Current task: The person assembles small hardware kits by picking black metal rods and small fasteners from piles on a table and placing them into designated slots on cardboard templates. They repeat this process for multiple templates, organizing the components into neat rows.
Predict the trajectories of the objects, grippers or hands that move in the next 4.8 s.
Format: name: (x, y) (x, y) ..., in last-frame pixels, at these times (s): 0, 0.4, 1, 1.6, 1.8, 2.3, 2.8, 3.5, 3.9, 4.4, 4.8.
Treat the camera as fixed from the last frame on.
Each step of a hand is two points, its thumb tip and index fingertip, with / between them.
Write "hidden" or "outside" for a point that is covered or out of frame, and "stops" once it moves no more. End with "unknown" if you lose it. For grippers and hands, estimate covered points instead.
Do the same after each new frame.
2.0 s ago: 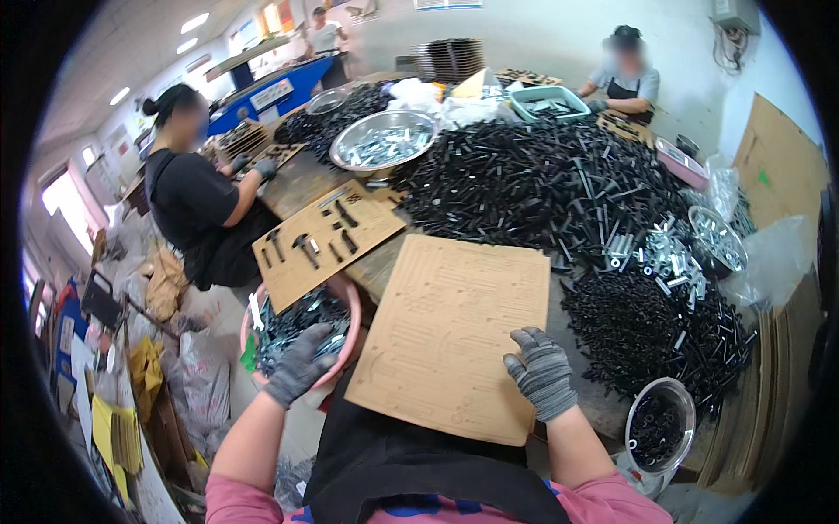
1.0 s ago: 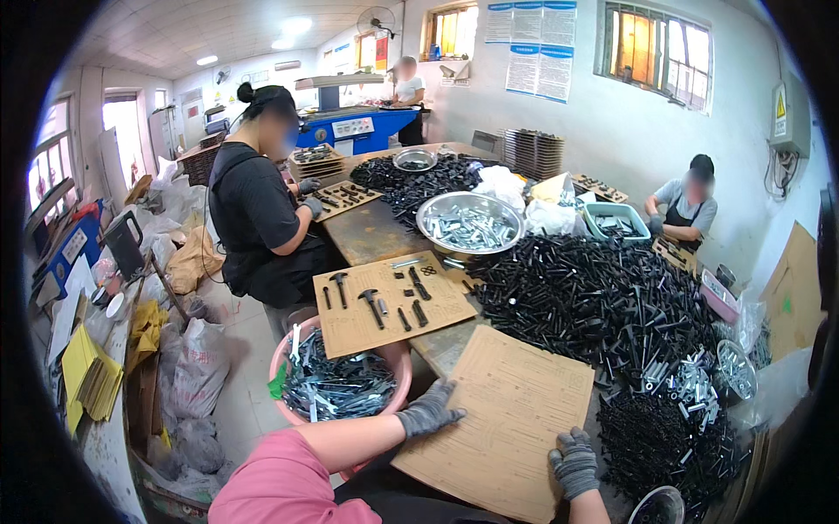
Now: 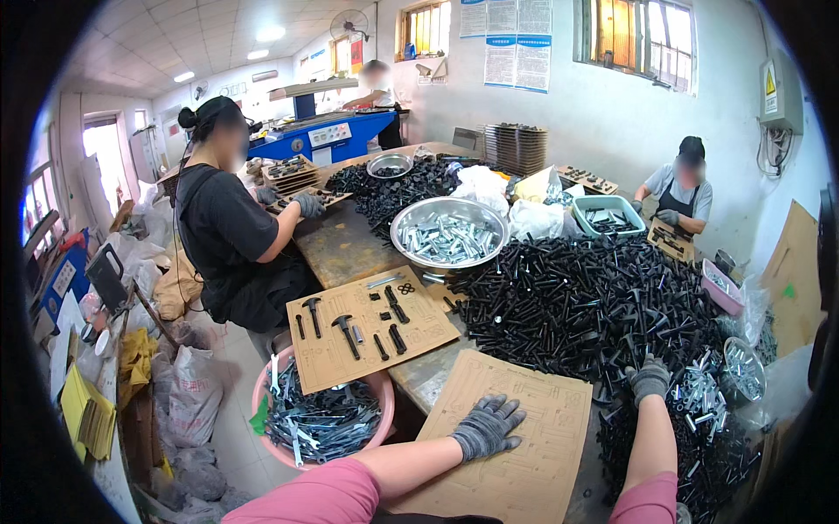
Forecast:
black T-handle bolt: hidden hidden (649, 381) (502, 459) (505, 477) stops
black T-handle bolt: hidden hidden (655, 376) (507, 444) (534, 432) (591, 441) (459, 476) (445, 494) stops
left hand: (518, 438)/(520, 410) (513, 442)/(517, 414) (512, 441)/(515, 412) (487, 419)/(496, 402) (483, 457)/(487, 442) (493, 477)/(497, 463) (440, 469)/(447, 448) (410, 501)/(426, 476) (430, 484)/(443, 448) (492, 429)/(499, 400) (494, 430)/(500, 402)
right hand: (627, 370)/(651, 355) (627, 369)/(640, 360) (667, 360)/(659, 362) (517, 471)/(513, 461) (538, 457)/(536, 447) (578, 466)/(577, 460) (486, 496)/(489, 481) (486, 512)/(491, 500) (518, 500)/(523, 488) (683, 422)/(692, 416) (690, 422)/(691, 418)

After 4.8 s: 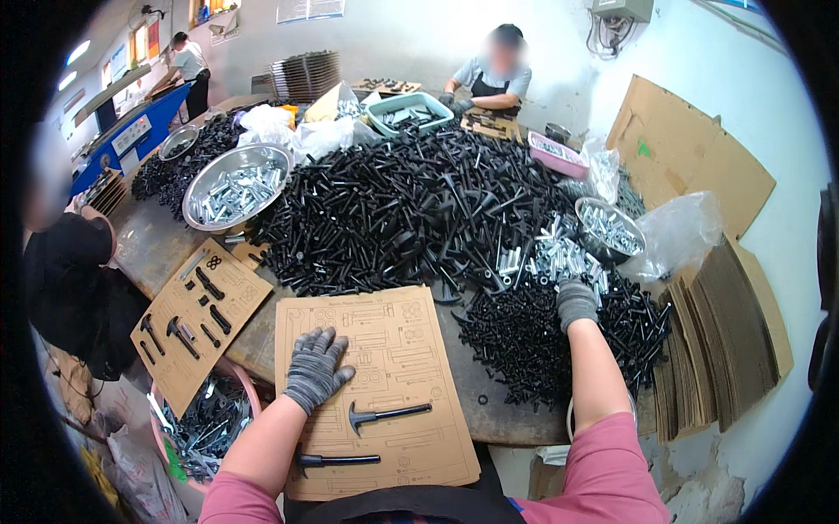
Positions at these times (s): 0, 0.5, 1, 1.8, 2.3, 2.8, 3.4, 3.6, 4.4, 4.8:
silver metal sleeve: hidden (436, 359) (396, 401) (386, 401) stops
right hand: (566, 290)/(565, 285) (433, 360)/(440, 346) (402, 398)/(404, 392) (408, 395)/(409, 390) (501, 371)/(499, 356) (620, 355)/(631, 331) (621, 333)/(625, 323) (601, 348)/(614, 330) (593, 360)/(598, 331) (599, 358)/(597, 333)

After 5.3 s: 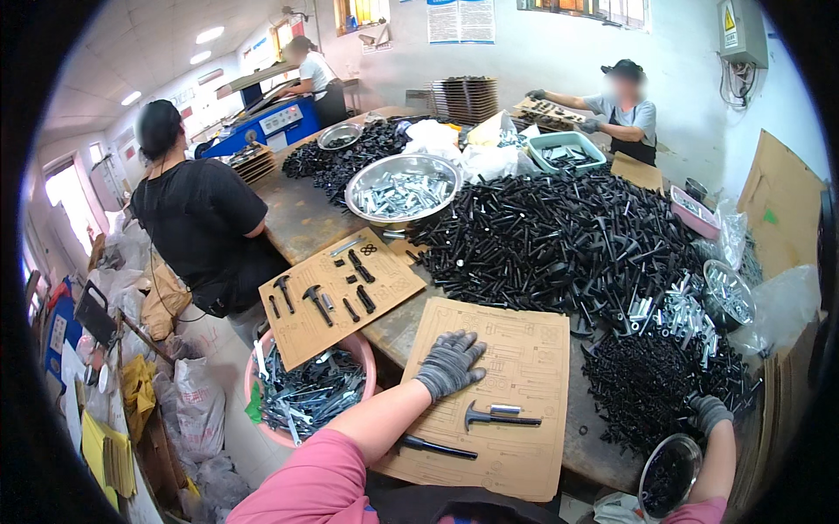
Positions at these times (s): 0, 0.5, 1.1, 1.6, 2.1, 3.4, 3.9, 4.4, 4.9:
pair of black hex bolts: hidden hidden hidden (550, 355) (528, 347) (539, 372) stops
black hex bolt: hidden hidden hidden (567, 349) (541, 347) (584, 366) (581, 367) (563, 377) (536, 393)
black hex bolt: hidden hidden hidden (540, 357) (519, 349) hidden hidden (511, 353) (439, 363)
left hand: (482, 371)/(481, 344) (484, 370)/(482, 344) (482, 370)/(480, 342) (540, 368)/(547, 354) (520, 360)/(527, 343) (524, 380)/(525, 366) (525, 378)/(526, 366) (506, 352)/(514, 360) (431, 371)/(441, 366)
right hand: (688, 424)/(693, 404) (693, 422)/(694, 408) (719, 375)/(721, 360) (560, 355)/(565, 341) (540, 362)/(542, 341) (565, 372)/(569, 366) (563, 368)/(561, 370) (564, 381)/(567, 374) (551, 397)/(555, 387)

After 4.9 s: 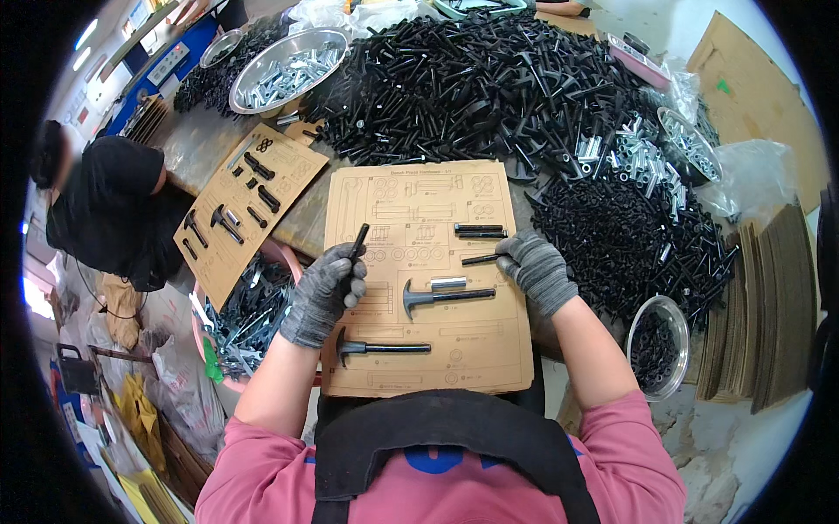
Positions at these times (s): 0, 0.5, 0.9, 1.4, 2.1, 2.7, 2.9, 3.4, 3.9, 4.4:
black hex bolt: (357, 248) (327, 271) (391, 354) (401, 376) stops
bunch of small black screws: hidden hidden hidden hidden hidden (565, 244) (561, 264) (498, 248) (425, 230) (398, 225)
left hand: (347, 261)/(360, 250) (319, 285)/(328, 272) (369, 364)/(366, 350) (382, 384)/(376, 374) (524, 276)/(536, 251) (540, 255)/(554, 245) (544, 271)/(551, 263) (494, 238)/(498, 229) (410, 229)/(420, 215) (390, 224)/(395, 201)
right hand: (503, 260)/(504, 248) (511, 261)/(514, 246) (527, 268)/(530, 253) (546, 293)/(547, 278) (568, 286)/(577, 272) (568, 279)/(568, 275) (563, 279)/(566, 277) (568, 272)/(569, 265) (459, 224)/(456, 219) (421, 234)/(409, 233)

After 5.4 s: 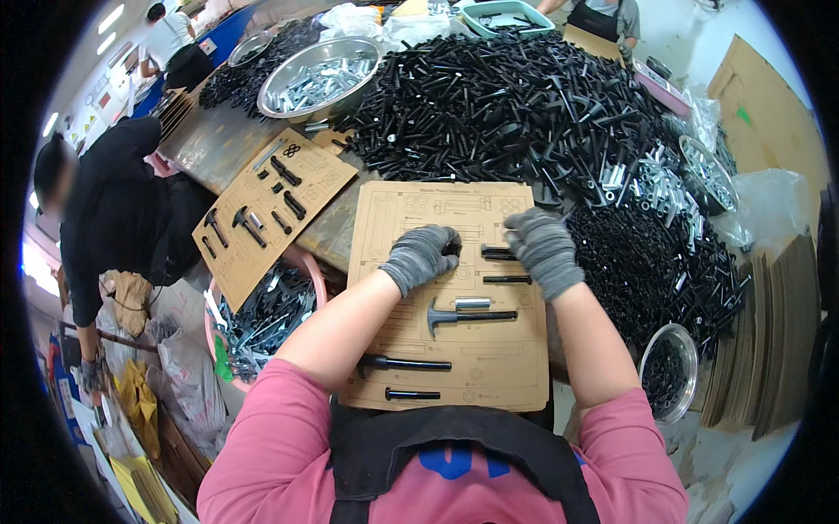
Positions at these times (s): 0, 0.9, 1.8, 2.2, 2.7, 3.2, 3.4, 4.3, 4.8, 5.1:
left hand: (453, 260)/(454, 243) (555, 266)/(559, 255) (536, 244)/(539, 242) (396, 252)/(402, 242) (396, 241)/(404, 224) (382, 256)/(380, 234) (404, 259)/(400, 242) (407, 256)/(406, 236) (270, 296)/(268, 288) (309, 302)/(298, 285)
right hand: (513, 233)/(512, 225) (593, 288)/(593, 283) (598, 270)/(600, 261) (472, 251)/(472, 243) (423, 240)/(418, 234) (422, 241)/(420, 234) (420, 243)/(423, 238) (425, 239)/(425, 233) (467, 226)/(463, 219) (463, 244)/(459, 235)

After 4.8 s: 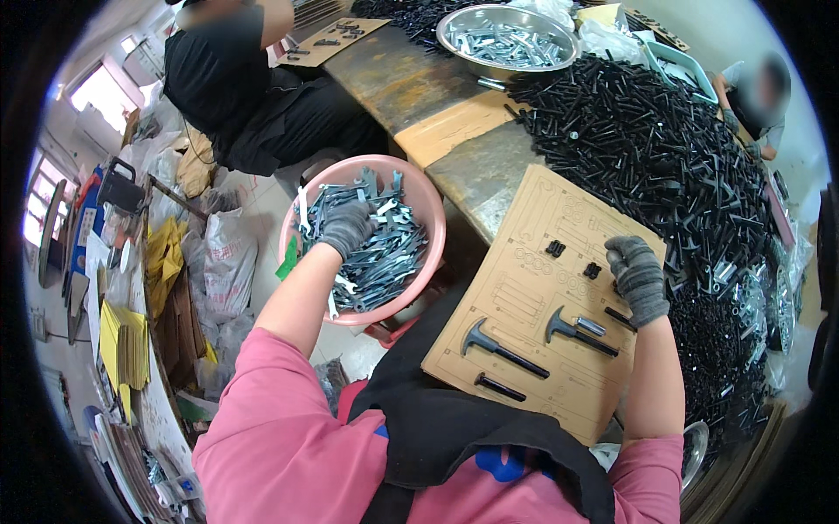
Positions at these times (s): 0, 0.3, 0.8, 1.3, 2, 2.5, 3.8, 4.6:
flat silver wrenches: hidden hidden hidden (383, 207) (561, 288) (566, 312) (538, 195) (528, 208)
left hand: (377, 222)/(376, 213) (415, 247)/(409, 224) (410, 258)/(408, 239) (398, 202)/(398, 198) (570, 274)/(575, 262) (568, 325)/(578, 303) (536, 211)/(525, 197) (517, 199)/(522, 201)
right hand: (611, 254)/(610, 246) (605, 269)/(605, 260) (606, 281)/(606, 273) (584, 286)/(583, 276) (565, 301)/(549, 292) (562, 336)/(559, 321) (669, 355)/(677, 340) (666, 452)/(680, 436)

